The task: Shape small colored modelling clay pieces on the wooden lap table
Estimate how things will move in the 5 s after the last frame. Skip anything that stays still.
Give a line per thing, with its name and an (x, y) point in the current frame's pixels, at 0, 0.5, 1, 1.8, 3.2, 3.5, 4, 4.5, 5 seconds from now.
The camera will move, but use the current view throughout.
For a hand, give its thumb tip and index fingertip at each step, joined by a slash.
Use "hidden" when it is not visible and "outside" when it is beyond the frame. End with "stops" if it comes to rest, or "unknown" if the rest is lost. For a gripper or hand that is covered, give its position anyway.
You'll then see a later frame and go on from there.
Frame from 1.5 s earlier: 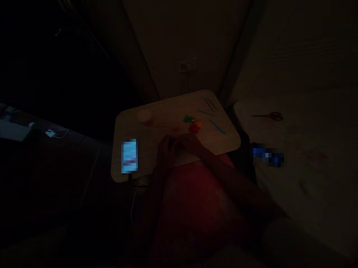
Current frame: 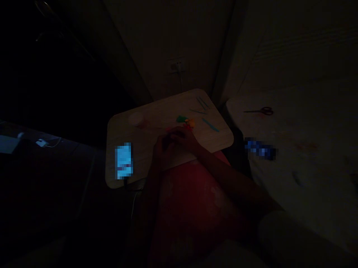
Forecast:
left hand: (173, 142)/(168, 139) (165, 141)/(167, 141) (168, 143)/(167, 140) (171, 143)/(168, 146) (169, 141)/(167, 139) (169, 141)/(167, 138) (160, 139)/(164, 143) (169, 142)/(163, 144) (171, 142)/(168, 145)
right hand: (169, 136)/(169, 133) (169, 139)/(167, 138) (169, 138)/(168, 138) (168, 140)/(170, 145) (168, 138)/(166, 141) (167, 139)/(167, 143) (168, 139)/(167, 142) (168, 142)/(166, 144) (167, 145)/(167, 148)

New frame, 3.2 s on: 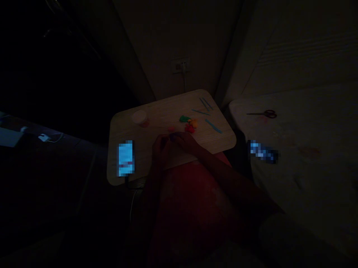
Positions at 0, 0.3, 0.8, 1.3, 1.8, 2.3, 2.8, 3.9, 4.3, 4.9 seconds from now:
left hand: (171, 140)/(169, 138) (171, 140)/(170, 137) (163, 138)/(166, 142) (171, 141)/(166, 142) (174, 141)/(170, 144) (173, 141)/(172, 147) (176, 143)/(171, 144) (168, 140)/(172, 145) stops
right hand: (170, 137)/(168, 140) (170, 138)/(169, 142) (171, 138)/(169, 142) (170, 141)/(168, 143) (169, 144)/(169, 147) (172, 139)/(176, 147) (167, 140)/(170, 145) (169, 143)/(173, 146) (166, 145)/(170, 146) (167, 146)/(171, 147)

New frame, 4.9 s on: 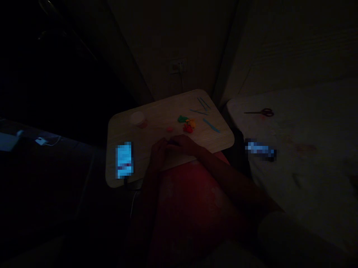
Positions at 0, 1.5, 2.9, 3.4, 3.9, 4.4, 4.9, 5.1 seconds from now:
left hand: (167, 141)/(168, 146) (168, 141)/(168, 142) (173, 146)/(172, 146) (176, 147)/(170, 145) (177, 146)/(173, 139) (176, 146)/(173, 137) (166, 141)/(167, 145) (167, 140)/(168, 148)
right hand: (165, 147)/(170, 148) (168, 143)/(171, 146) (163, 148)/(172, 150) (167, 144)/(171, 148) (169, 139)/(171, 147) (168, 142)/(176, 149) (168, 143)/(173, 150) (166, 157)/(174, 151)

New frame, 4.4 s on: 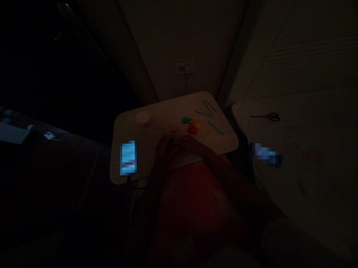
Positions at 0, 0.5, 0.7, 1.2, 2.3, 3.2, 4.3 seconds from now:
left hand: (180, 146)/(177, 137) (170, 141)/(171, 145) (171, 140)/(172, 148) (174, 142)/(174, 142) unknown
right hand: (172, 142)/(179, 149) (172, 143)/(176, 150) (169, 156)/(177, 151) (173, 142)/(177, 148) (172, 147)/(180, 150) (171, 145)/(169, 142) (174, 139)/(171, 132)

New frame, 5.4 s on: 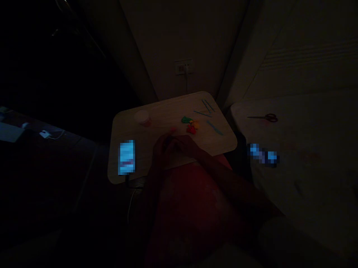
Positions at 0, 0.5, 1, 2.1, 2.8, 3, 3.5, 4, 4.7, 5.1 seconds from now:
left hand: (173, 142)/(170, 135) (168, 141)/(167, 139) (168, 139)/(171, 142) (170, 140)/(173, 144) (172, 141)/(173, 147) (169, 138)/(169, 139) (174, 141)/(172, 139) (174, 142)/(176, 144) (168, 140)/(167, 139) (176, 144)/(173, 139)
right hand: (170, 140)/(173, 147) (169, 145)/(170, 143) (170, 143)/(172, 144) (174, 139)/(177, 145) (173, 139)/(175, 144) (175, 135)/(176, 139) (172, 141)/(171, 144) (171, 143)/(170, 140) (174, 141)/(173, 139) (171, 142)/(178, 140)

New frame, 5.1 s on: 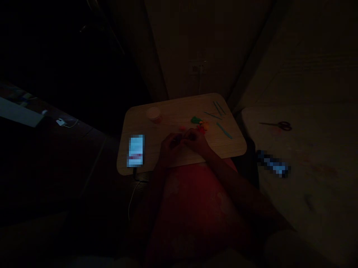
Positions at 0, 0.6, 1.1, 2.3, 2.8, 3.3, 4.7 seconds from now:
left hand: (185, 143)/(182, 137) (181, 140)/(180, 144) (185, 144)/(184, 142) (183, 144)/(178, 146) (187, 144)/(183, 136) (179, 138)/(176, 135) (183, 139)/(183, 141)
right hand: (179, 140)/(186, 139) (186, 135)/(180, 138) (181, 137)/(180, 135) (176, 146)/(179, 141) (181, 138)/(180, 139) (180, 142)/(177, 137) (182, 136)/(183, 143)

